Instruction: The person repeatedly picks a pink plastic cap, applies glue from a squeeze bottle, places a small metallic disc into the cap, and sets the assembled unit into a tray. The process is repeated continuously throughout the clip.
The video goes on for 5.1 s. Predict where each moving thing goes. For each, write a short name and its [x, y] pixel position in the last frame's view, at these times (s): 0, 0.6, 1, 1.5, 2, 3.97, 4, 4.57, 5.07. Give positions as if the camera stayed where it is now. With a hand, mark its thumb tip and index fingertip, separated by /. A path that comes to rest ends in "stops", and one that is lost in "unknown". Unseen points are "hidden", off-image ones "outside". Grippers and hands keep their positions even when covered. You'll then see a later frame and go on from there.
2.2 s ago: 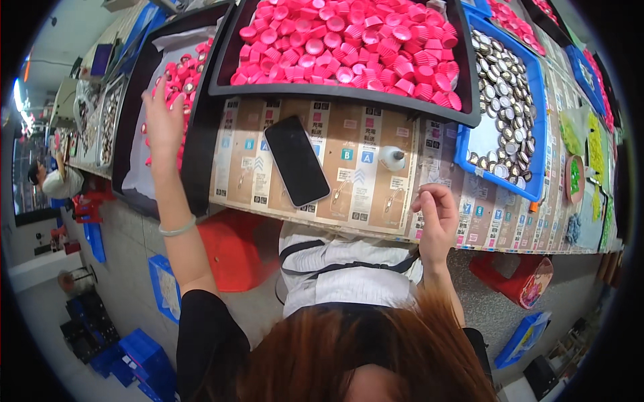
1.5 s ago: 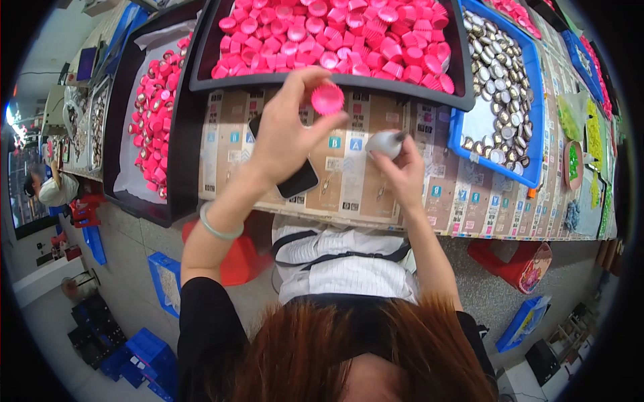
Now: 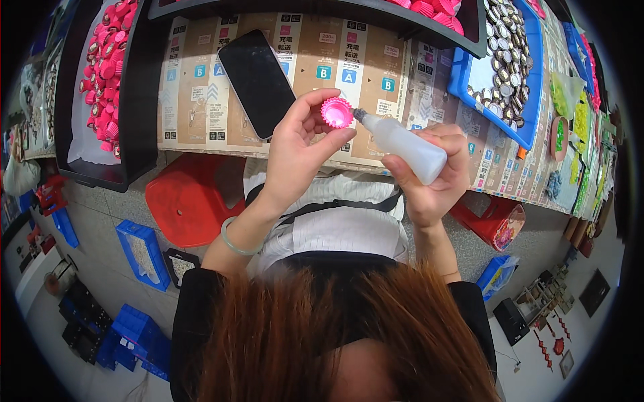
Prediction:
white glue squeeze bottle: [404, 147] [401, 152] [425, 100] [383, 86] stops
pink plastic cap: [337, 113] [332, 113] [310, 101] [343, 123] [349, 130] stops
left hand: [352, 132]/[338, 94] [343, 129]/[330, 95] [331, 111]/[305, 84] [327, 122]/[352, 114] [352, 148]/[354, 112] [354, 155]/[358, 117] [354, 155]/[358, 117] [354, 139]/[360, 116] [351, 134]/[361, 122]
right hand: [377, 162]/[419, 139] [371, 165]/[416, 143] [412, 117]/[431, 97] [483, 88]/[491, 78] [497, 92]/[497, 88] [358, 154]/[364, 137] [358, 154]/[364, 137] [351, 158]/[367, 114] [353, 149]/[369, 114]

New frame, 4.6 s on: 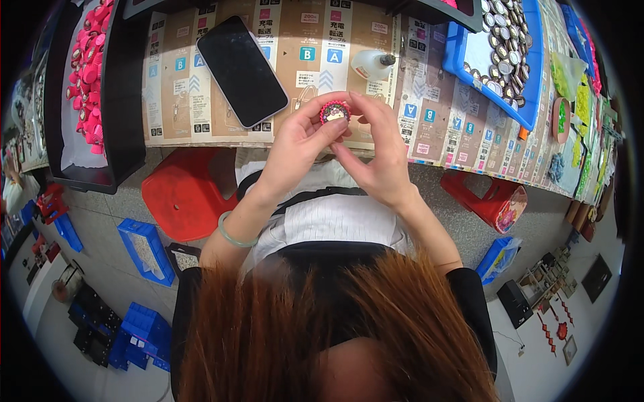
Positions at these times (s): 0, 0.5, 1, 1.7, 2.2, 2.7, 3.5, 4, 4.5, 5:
white glue squeeze bottle: [372, 65] [372, 65] [372, 65] [364, 68] [391, 86] [409, 90] [392, 124] [390, 129] [417, 85] [374, 62]
pink plastic cap: [334, 114] [336, 117] [125, 44] hidden hidden hidden hidden hidden hidden hidden
pink plastic cap: hidden hidden hidden hidden outside [316, 70] [319, 96] [320, 94] [289, 79] [312, 94]
left hand: [341, 122]/[348, 97] [338, 117]/[350, 104] [134, 46]/[131, 37] outside outside [330, 90]/[322, 42] [339, 115]/[325, 77] [342, 112]/[325, 72] [304, 86]/[290, 60] [300, 107]/[323, 76]
right hand: [340, 142]/[353, 95] [342, 133]/[357, 94] [360, 126]/[388, 96] [350, 76]/[365, 54] [374, 89]/[387, 63] [403, 107]/[405, 80] [365, 147]/[408, 119] [360, 150]/[406, 124] [400, 102]/[426, 86] [469, 63]/[485, 55]

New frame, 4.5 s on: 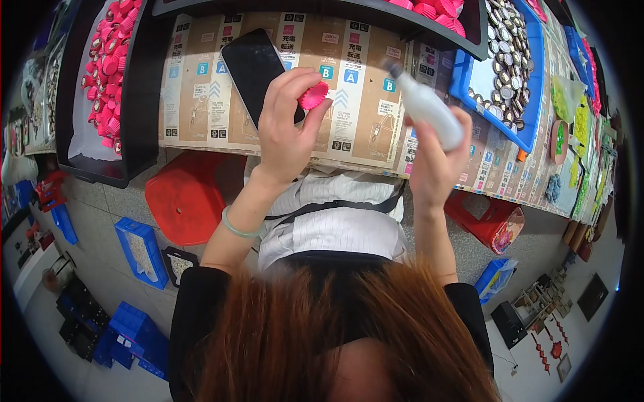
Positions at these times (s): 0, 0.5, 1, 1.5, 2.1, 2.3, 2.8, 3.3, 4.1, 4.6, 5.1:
white glue squeeze bottle: [428, 109] [388, 84] [388, 84] [388, 84] [388, 84] [388, 84] [388, 84] [388, 84] [385, 85] [435, 109] [426, 121]
pink plastic cap: [313, 95] [332, 111] [354, 120] [327, 117] [349, 123] [352, 125] [352, 124] [350, 129] hidden hidden hidden
small metallic disc: hidden hidden hidden [381, 119] [359, 128] [358, 127] [354, 126] [350, 130] hidden hidden hidden
pink plastic cap: hidden hidden hidden hidden hidden hidden hidden hidden hidden [354, 14] [330, 111]
left hand: [325, 103]/[316, 78] [322, 122]/[342, 94] [356, 136]/[361, 102] [323, 128]/[331, 102] [335, 127]/[349, 105] [339, 130]/[351, 106] [344, 134]/[354, 107] [353, 131]/[359, 111] outside [356, 34]/outside [349, 129]/[333, 85]
right hand: [412, 124]/[435, 110] [474, 89]/[489, 81] [511, 103]/[512, 100] [394, 132]/[393, 121] [362, 146]/[367, 131] [361, 144]/[366, 131] [358, 145]/[361, 126] [355, 142]/[371, 107] [377, 99]/[396, 76] [427, 121]/[428, 94] [431, 140]/[439, 111]

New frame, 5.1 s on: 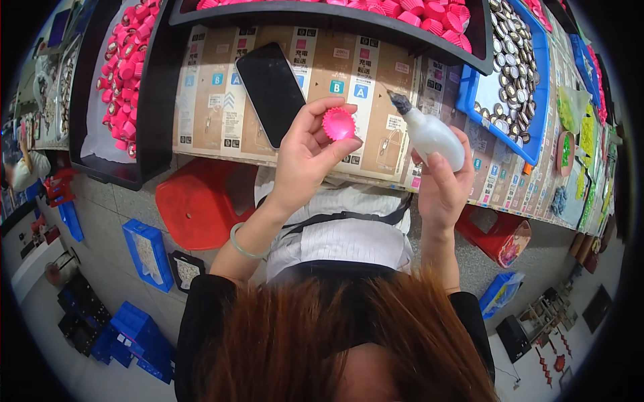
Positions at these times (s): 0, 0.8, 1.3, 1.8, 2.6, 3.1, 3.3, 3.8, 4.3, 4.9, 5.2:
white glue squeeze bottle: [431, 137] [425, 171] [412, 169] [409, 168] [424, 114] [396, 100] stops
pink plastic cap: [338, 125] [347, 131] [349, 133] [349, 132] [329, 124] [342, 137] [348, 134] [346, 133] [341, 137] [358, 147] [360, 148]
small metallic disc: hidden hidden hidden hidden hidden hidden hidden [423, 139] [396, 142] [365, 149] [365, 149]
left hand: [356, 143]/[342, 99] [365, 151]/[353, 114] [366, 153]/[355, 116] [367, 152]/[360, 112] [340, 129]/[327, 104] [331, 144]/[353, 116] [338, 147]/[353, 117] [325, 129]/[351, 113] [321, 130]/[342, 118] [338, 137]/[365, 128] [343, 137]/[368, 131]
right hand: [435, 155]/[444, 126] [404, 197]/[446, 164] [388, 189]/[428, 165] [381, 188]/[425, 165] [409, 126]/[428, 109] [488, 83]/[499, 75] [482, 58]/[487, 54] [432, 139]/[436, 133] [401, 151]/[408, 140] [372, 166]/[376, 149] [372, 165]/[376, 151]

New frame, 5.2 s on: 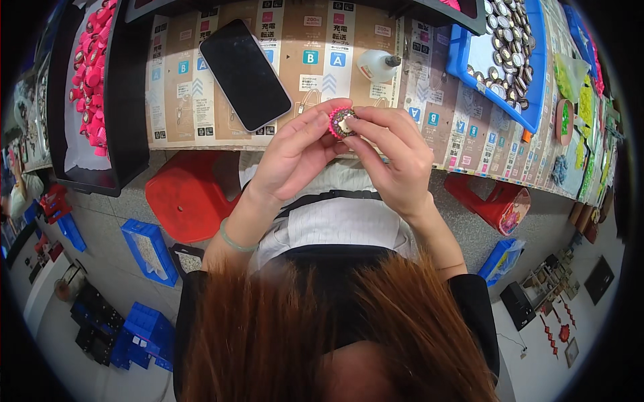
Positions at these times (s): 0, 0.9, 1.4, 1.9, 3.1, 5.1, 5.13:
white glue squeeze bottle: [378, 65] [378, 65] [378, 65] [378, 65] [378, 65] [386, 131] [387, 131]
left hand: [320, 112]/[348, 102] [340, 125]/[353, 108] [347, 123]/[357, 109] [343, 124]/[358, 111] outside [340, 113]/[320, 75] [341, 112]/[321, 75]
right hand: [355, 140]/[357, 124] [347, 141]/[357, 111] [346, 135]/[359, 105] [348, 142]/[373, 100] [364, 96]/[395, 62] [357, 153]/[406, 127] [358, 154]/[407, 128]

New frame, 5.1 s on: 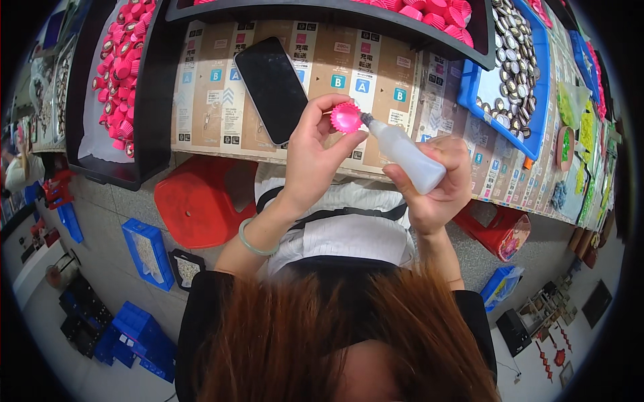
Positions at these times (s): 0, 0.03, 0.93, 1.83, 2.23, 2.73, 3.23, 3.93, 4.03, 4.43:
white glue squeeze bottle: [406, 154] [406, 154] [391, 92] stops
pink plastic cap: [346, 118] [347, 117] [357, 130] [360, 141] [343, 136] [353, 141] [357, 140] [352, 137] [357, 139] [359, 138]
small metallic disc: hidden hidden hidden hidden [388, 130] [378, 143] [362, 142] [354, 137] [357, 140] [359, 139]
left hand: [364, 135]/[348, 99] [364, 134]/[349, 99] [343, 141]/[364, 115] [359, 158]/[369, 125] [349, 153]/[349, 122] [361, 159]/[358, 125] [361, 158]/[361, 126] [362, 147]/[365, 121] [362, 147]/[368, 123] [364, 143]/[373, 126]
right hand: [378, 172]/[422, 151] [379, 173]/[424, 152] [403, 105]/[424, 87] [511, 96]/[517, 85] [389, 142]/[396, 126] [379, 158]/[387, 144] [365, 160]/[372, 145] [362, 166]/[369, 134] [362, 163]/[377, 126] [361, 157]/[382, 119]

